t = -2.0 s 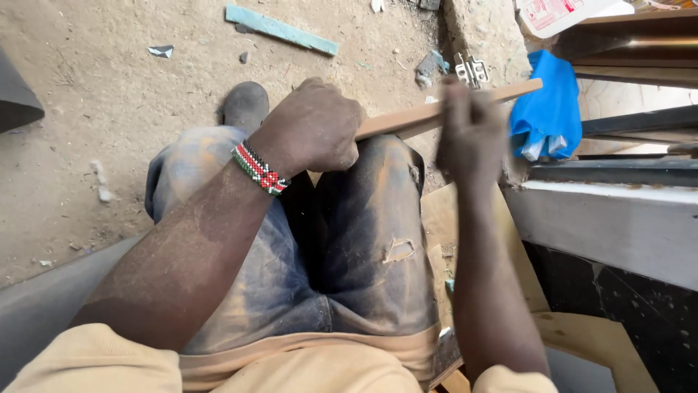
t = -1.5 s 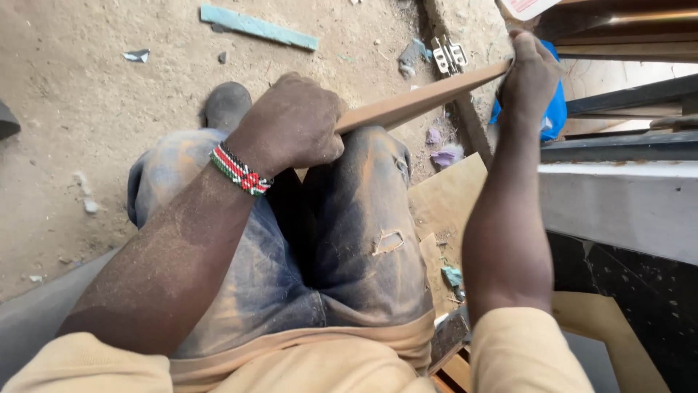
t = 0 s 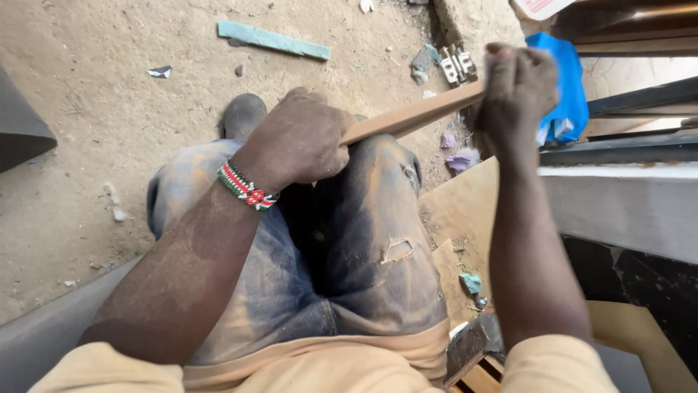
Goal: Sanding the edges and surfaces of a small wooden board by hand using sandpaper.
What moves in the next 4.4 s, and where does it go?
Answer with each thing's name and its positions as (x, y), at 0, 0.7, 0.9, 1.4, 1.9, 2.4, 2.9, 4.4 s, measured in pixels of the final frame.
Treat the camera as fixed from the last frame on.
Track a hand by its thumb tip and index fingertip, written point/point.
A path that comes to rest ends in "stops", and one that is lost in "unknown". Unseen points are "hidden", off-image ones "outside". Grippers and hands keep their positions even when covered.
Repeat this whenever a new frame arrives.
small wooden board: (406, 118) (405, 120) (413, 117) (427, 110) (467, 104) (509, 92) (465, 110) (457, 120)
piece of sandpaper: (485, 66) (455, 66) (520, 52) (514, 96) (612, 53) (440, 100) (412, 107) (376, 146)
left hand: (331, 150)/(328, 152) (329, 151)/(328, 150) (330, 150)/(332, 146) (363, 136)/(343, 128) (366, 138)/(352, 123) (396, 125)/(377, 55) (381, 130)/(397, 70) (386, 137)/(381, 143)
right hand: (501, 53)/(488, 50) (468, 57)/(462, 43) (535, 39)/(523, 37) (550, 61)/(530, 59) (614, 40)/(637, 8) (516, 45)/(486, 73) (457, 49)/(441, 81) (365, 134)/(354, 129)

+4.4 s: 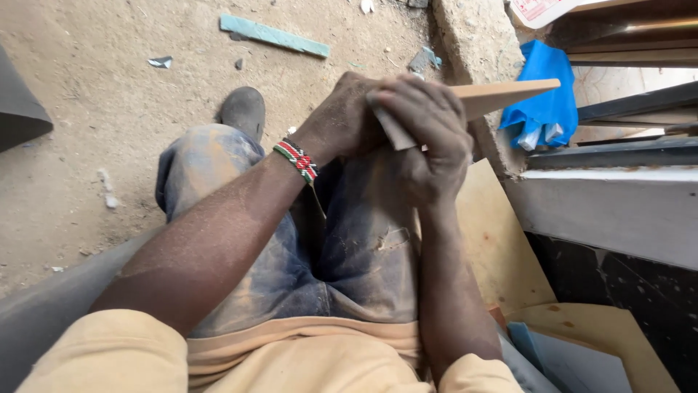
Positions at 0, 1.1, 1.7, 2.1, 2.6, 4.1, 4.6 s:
small wooden board: (471, 103) (485, 93) (459, 101) (463, 101) (456, 101) (459, 104) (469, 107)
piece of sandpaper: (395, 122) (427, 107) (485, 99) (453, 105) (474, 85) (496, 119) (422, 134)
left hand: (402, 119)/(396, 124) (411, 117)/(394, 130) (413, 114)/(416, 93) (413, 117)/(413, 97) (413, 115)/(415, 91) (414, 117)/(411, 104) (409, 122)/(401, 131)
right hand: (385, 110)/(375, 104) (421, 97)/(415, 84) (483, 75)/(474, 73) (439, 113)/(456, 63) (474, 92)/(472, 61) (477, 106)/(480, 92) (416, 120)/(407, 104)

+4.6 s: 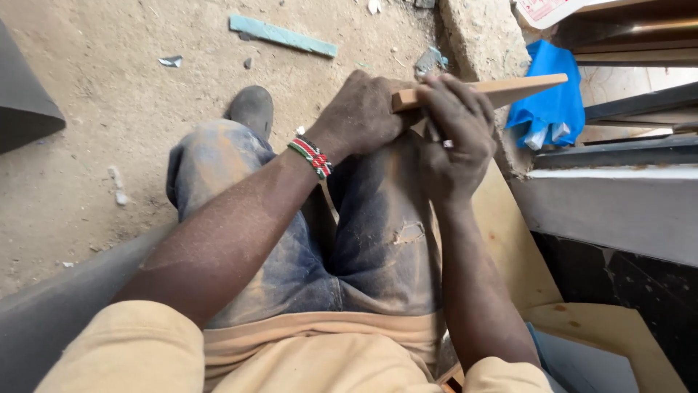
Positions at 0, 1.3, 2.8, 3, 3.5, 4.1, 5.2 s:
small wooden board: (480, 95) (455, 98) (455, 88) (470, 94) (462, 97) (506, 90) (489, 87)
piece of sandpaper: (432, 122) hidden hidden (398, 75) (487, 43) (433, 75) (419, 96)
left hand: (418, 110)/(410, 120) (435, 112)/(404, 121) (428, 106)/(438, 84) (413, 100)/(404, 112) (427, 112)/(427, 102) (423, 115)/(422, 104) (420, 108)/(405, 114)
right hand: (426, 108)/(417, 91) (454, 98)/(443, 89) (449, 90)/(418, 87) (364, 141)/(346, 145) (493, 85)/(478, 101) (443, 98)/(420, 115) (417, 115)/(406, 86)

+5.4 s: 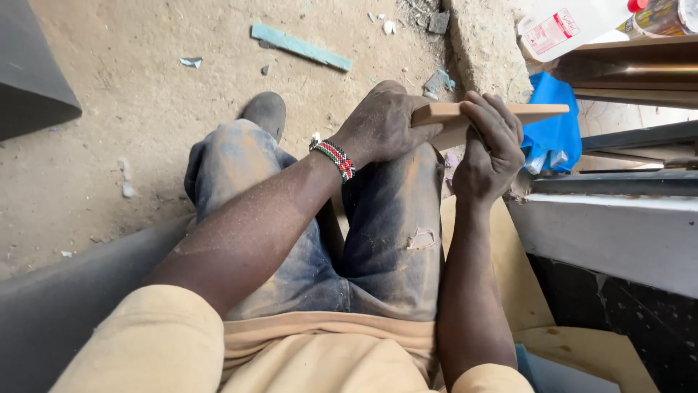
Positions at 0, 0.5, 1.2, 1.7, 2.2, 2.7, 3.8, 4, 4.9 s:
small wooden board: (464, 118) (466, 118) (478, 125) (450, 127) (457, 128) (456, 121) (454, 121) (486, 117) (450, 123)
piece of sandpaper: (438, 118) (439, 121) (439, 126) (467, 119) (525, 111) (530, 100) (475, 107) (467, 108) (502, 103)
left hand: (432, 130)/(417, 126) (429, 127)/(412, 126) (384, 131)/(363, 131) (377, 137)/(363, 134) (372, 140)/(362, 137) (369, 132)/(364, 133) (373, 132)/(372, 129) (373, 135)/(374, 133) (370, 133)/(368, 132)
right hand: (469, 118)/(461, 106) (478, 122)/(474, 96) (408, 142)/(406, 125) (457, 135)/(437, 129) (493, 119)/(488, 114) (512, 108)/(485, 107) (488, 117)/(479, 110) (440, 126)/(431, 119) (483, 119)/(462, 113)

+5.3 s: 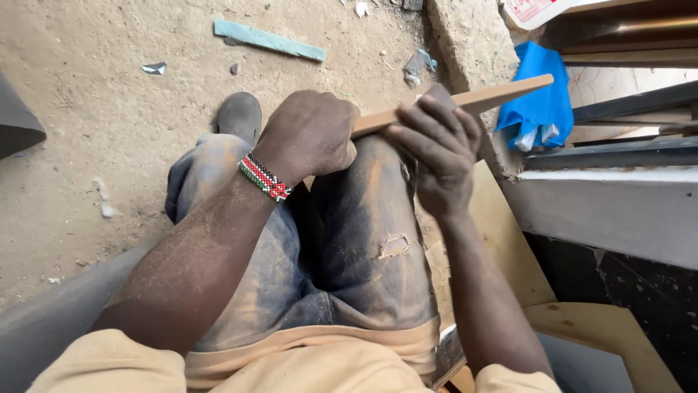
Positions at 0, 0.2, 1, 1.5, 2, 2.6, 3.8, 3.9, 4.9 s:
small wooden board: (420, 116) (422, 118) (365, 118) (378, 121) (389, 124) (396, 128) (399, 128) (395, 123) (409, 124)
piece of sandpaper: (432, 103) (514, 122) (490, 171) (504, 118) (461, 118) (486, 96) (449, 104) (472, 118) (523, 76)
left hand: (335, 131)/(328, 137) (338, 136)/(335, 139) (353, 112)/(328, 102) (396, 123)/(364, 117) (405, 139)/(383, 132) (405, 132)/(382, 137) (400, 134)/(386, 136) stops
right hand: (405, 128)/(385, 129) (512, 111)/(501, 98) (489, 163)/(507, 130) (507, 103)/(508, 76) (446, 130)/(471, 80) (490, 87)/(507, 74) (453, 96)/(472, 73) (481, 86)/(507, 63) (507, 61)/(531, 45)

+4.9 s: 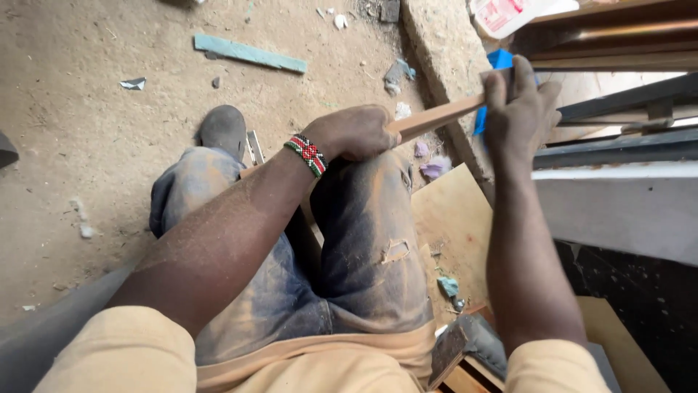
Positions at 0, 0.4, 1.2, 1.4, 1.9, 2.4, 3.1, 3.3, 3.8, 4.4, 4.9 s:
small wooden board: (401, 129) (395, 129) (395, 131) (391, 128) (389, 134) (389, 128) (383, 122) (378, 129) (324, 130) (390, 132) (430, 135)
piece of sandpaper: (504, 83) (480, 89) hidden hidden hidden hidden hidden (505, 133) (423, 170) (455, 189) (436, 181)
left hand: (391, 137)/(379, 137) (402, 149)/(387, 142) (389, 146)/(387, 145) (386, 140)/(393, 132) (395, 150)/(390, 146) (397, 134)/(389, 120) (382, 126)/(382, 112) (384, 132)/(374, 126) (415, 117)/(381, 130) (443, 126)/(407, 105) (410, 135)/(420, 110)
right hand: (489, 69)/(509, 55) (493, 48)/(486, 61) (405, 91)/(409, 89) (416, 77)/(414, 72) (375, 68)/(385, 103) (492, 47)/(492, 72) (544, 48)/(527, 78) (513, 98)/(506, 98) (412, 143)/(420, 133) (470, 135)/(465, 121) (443, 146)/(435, 124)

